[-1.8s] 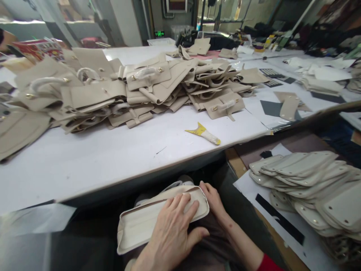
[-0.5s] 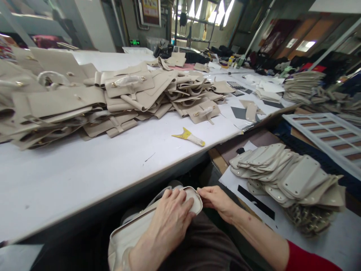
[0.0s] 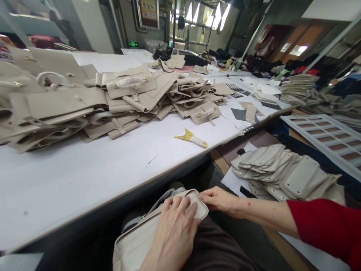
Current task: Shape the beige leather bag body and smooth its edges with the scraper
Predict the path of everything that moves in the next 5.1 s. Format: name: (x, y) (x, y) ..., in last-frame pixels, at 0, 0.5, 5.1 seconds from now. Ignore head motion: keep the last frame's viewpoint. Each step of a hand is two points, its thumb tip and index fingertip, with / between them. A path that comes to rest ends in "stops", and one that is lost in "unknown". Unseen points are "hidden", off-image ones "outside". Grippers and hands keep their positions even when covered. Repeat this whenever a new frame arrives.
beige leather bag body: (155, 228) (163, 219) (170, 232)
left hand: (198, 216)/(200, 210) (146, 230)/(145, 211) (137, 208)/(138, 215)
right hand: (198, 197)/(196, 205) (194, 197)/(192, 201) (138, 231)/(128, 225)

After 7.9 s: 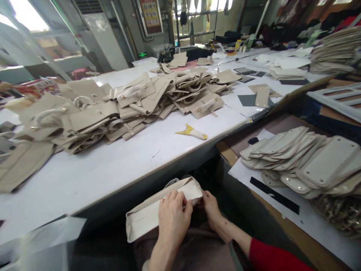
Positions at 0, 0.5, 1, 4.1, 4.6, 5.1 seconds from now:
beige leather bag body: (158, 211) (157, 211) (157, 206) (161, 208) (169, 205) (172, 196)
left hand: (186, 200)/(185, 207) (185, 203)/(185, 208) (175, 211)/(177, 216) (181, 159)/(193, 168) (207, 170)/(203, 195) (203, 187)/(202, 192)

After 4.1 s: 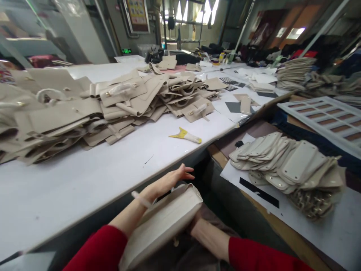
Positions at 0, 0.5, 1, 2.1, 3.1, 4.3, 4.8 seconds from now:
beige leather bag body: (164, 223) (169, 217) (173, 207) (171, 218) (169, 216) (176, 218) (175, 217)
yellow scraper with white handle: (186, 135) (186, 135) (186, 135) (211, 217) (199, 217) (203, 195) (188, 183)
left hand: (183, 165)/(193, 174) (209, 176)/(204, 201) (208, 194)/(202, 198) (202, 204)/(207, 195) (200, 200)/(208, 178) (190, 186)/(191, 194) (189, 186)/(188, 199)

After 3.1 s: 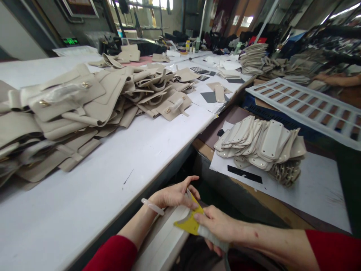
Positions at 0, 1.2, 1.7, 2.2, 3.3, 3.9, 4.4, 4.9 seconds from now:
beige leather bag body: (165, 242) (174, 241) (174, 238) (172, 243) (171, 246) (171, 248) (171, 246) (165, 252)
yellow scraper with white handle: (199, 224) (199, 199) (181, 189) (180, 190) (191, 186) (191, 188) (195, 193) (197, 208)
left hand: (197, 211)/(200, 179) (183, 199)/(186, 205) (182, 198)/(183, 211) (182, 199)/(181, 213) (183, 200)/(184, 188) (182, 199)/(184, 197) (184, 200)/(183, 199) (178, 191)/(183, 198)
right hand: (196, 216)/(196, 227) (191, 190)/(189, 207) (171, 193)/(175, 201) (171, 193)/(175, 199) (174, 187)/(184, 179) (175, 189)/(185, 181) (178, 190)/(187, 186) (182, 195)/(191, 196)

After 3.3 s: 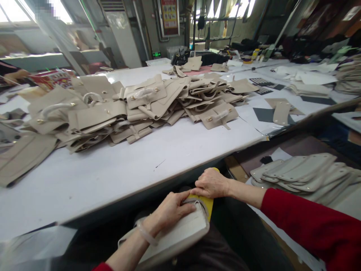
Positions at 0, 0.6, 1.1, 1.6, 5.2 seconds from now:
beige leather bag body: (172, 237) (172, 240) (172, 239) (166, 238) (158, 239)
yellow scraper with white handle: (208, 199) (207, 201) (209, 208) (206, 223) (122, 230)
left hand: (195, 207)/(200, 197) (195, 206)/(197, 205) (196, 207)/(196, 206) (194, 196)/(196, 206) (98, 242)/(113, 231)
right hand: (191, 191)/(203, 189) (192, 193)/(203, 191) (194, 196)/(204, 198) (196, 202)/(204, 209) (95, 254)/(118, 232)

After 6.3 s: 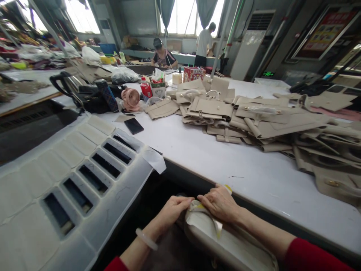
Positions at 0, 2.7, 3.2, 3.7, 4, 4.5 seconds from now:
beige leather bag body: (227, 242) hidden hidden (236, 241) (237, 244) (241, 248)
yellow scraper with white handle: (213, 213) (186, 239) (189, 238) (194, 244) (199, 246) (204, 258)
right hand: (199, 195)/(210, 208) (189, 220)/(174, 222) (192, 221)/(175, 225) (193, 225)/(176, 236) (199, 224)/(181, 237) (209, 240)/(189, 248)

